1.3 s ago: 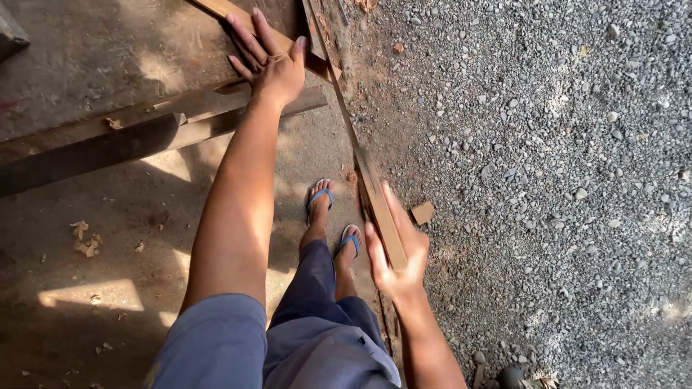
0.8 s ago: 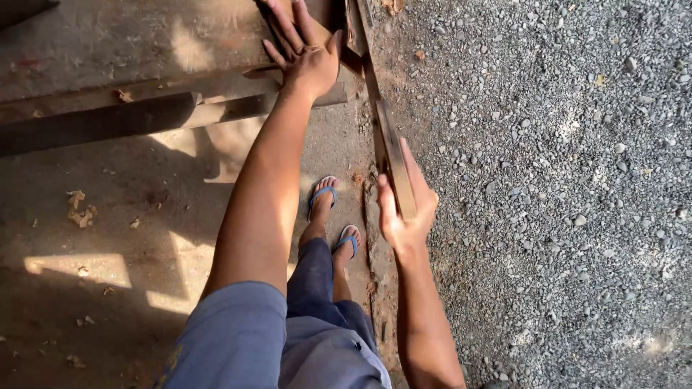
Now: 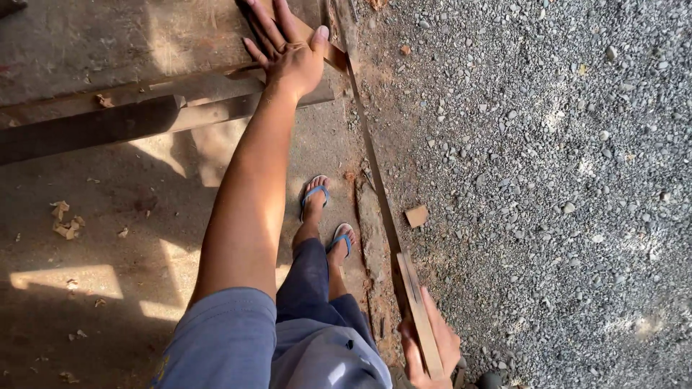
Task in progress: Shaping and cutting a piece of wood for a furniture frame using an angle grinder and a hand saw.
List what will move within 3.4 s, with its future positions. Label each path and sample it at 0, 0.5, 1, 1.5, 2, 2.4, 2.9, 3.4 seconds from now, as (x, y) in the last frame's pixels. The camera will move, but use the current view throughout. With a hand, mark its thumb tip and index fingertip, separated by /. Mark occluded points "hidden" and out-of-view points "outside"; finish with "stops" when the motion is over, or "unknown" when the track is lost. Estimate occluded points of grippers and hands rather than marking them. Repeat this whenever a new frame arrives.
hand saw with wooden handle: (383, 201) (383, 205) (378, 193) (368, 151) (363, 121) (356, 78) (356, 87) (361, 106)
right hand: (408, 316)/(426, 279) (402, 313)/(420, 277) (398, 303)/(416, 268) (389, 264)/(405, 231) (378, 230)/(397, 193) (373, 192)/(390, 155) (371, 203)/(388, 166) (376, 220)/(393, 187)

